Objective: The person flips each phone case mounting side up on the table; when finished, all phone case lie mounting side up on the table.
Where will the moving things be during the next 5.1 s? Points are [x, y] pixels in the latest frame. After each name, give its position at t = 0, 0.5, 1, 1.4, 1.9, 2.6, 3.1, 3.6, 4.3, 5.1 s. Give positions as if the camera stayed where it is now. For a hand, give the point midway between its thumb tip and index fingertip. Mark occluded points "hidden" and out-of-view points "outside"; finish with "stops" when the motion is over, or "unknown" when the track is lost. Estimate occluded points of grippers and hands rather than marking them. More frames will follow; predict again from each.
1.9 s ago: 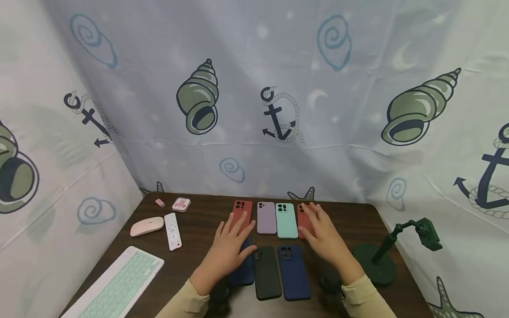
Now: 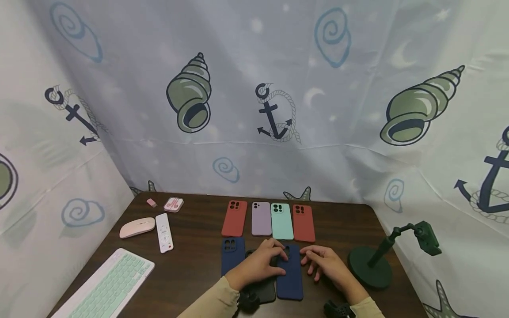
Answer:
black phone case: [263, 282] [263, 282] [263, 282] [263, 282] [263, 282] [263, 282] [263, 282] [263, 282] [260, 275] [260, 271]
left hand: [280, 266] [280, 265] [282, 261] [288, 255] [286, 252] [279, 255] [278, 255] [277, 258] [256, 251] [252, 259]
right hand: [296, 251] [297, 250] [294, 251] [292, 251] [290, 253] [289, 254] [295, 252] [297, 250] [271, 245] [262, 249]

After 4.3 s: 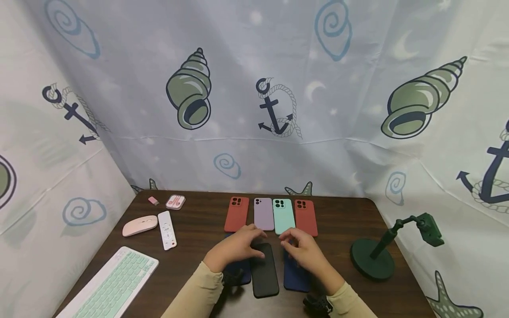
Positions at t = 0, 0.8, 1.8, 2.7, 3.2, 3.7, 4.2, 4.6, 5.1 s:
right hand: [274, 240] [265, 245] [266, 244] [266, 241] [266, 244] stops

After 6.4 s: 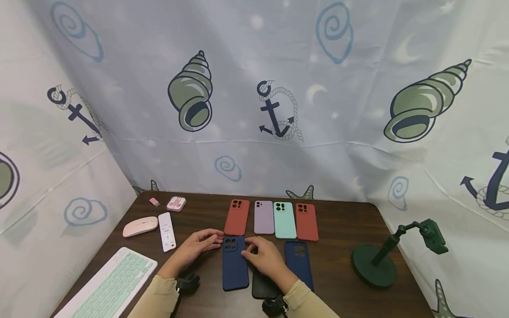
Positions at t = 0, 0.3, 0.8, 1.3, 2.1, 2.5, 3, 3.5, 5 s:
left hand: [213, 235] [216, 238] [219, 248] [219, 248] [225, 237] [231, 237] [227, 233] [226, 235] [214, 233]
right hand: [238, 244] [238, 245] [239, 246] [237, 248] [233, 243] [233, 244] [233, 253] [232, 255] [245, 233]

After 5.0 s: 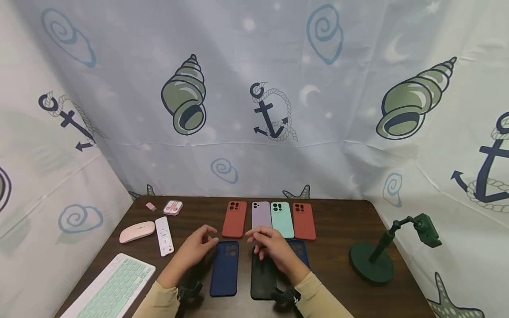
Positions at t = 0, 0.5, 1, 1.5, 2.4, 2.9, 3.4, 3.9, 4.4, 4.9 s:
left hand: [212, 235] [219, 200] [225, 208] [227, 212] [232, 212] [228, 209] [226, 207] [216, 210] [213, 216] [222, 207]
right hand: [243, 234] [240, 209] [241, 209] [241, 209] [239, 208] [237, 212] [236, 216] [235, 216] [235, 217] [240, 207]

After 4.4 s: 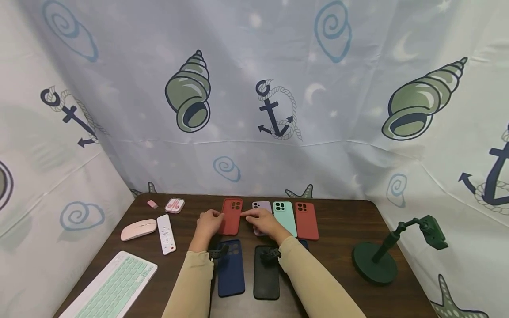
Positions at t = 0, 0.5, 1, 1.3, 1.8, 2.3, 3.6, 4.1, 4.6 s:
left hand: [215, 214] [225, 206] [245, 212] [249, 216] [251, 219] [252, 219] [251, 215] [245, 214] [240, 216]
right hand: [238, 216] [243, 206] [264, 213] [264, 219] [262, 219] [262, 215] [256, 216] [253, 224] [252, 225]

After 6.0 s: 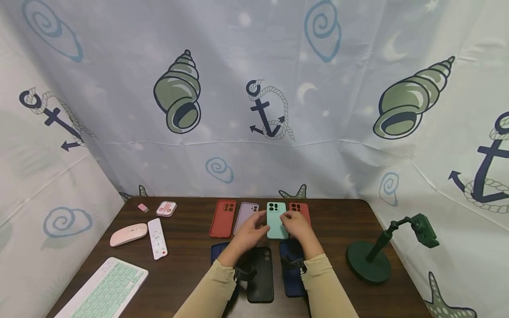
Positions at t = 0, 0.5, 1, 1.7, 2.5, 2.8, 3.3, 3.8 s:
mint green phone case: [277, 221] [277, 220] [277, 220] [274, 216] [270, 213] stops
left hand: [262, 218] [263, 223] [263, 224] [267, 228] [265, 219] [264, 219] [260, 218] [257, 221]
right hand: [274, 215] [276, 220] [277, 219] [276, 213] [265, 212] [265, 213] [264, 222] [267, 224]

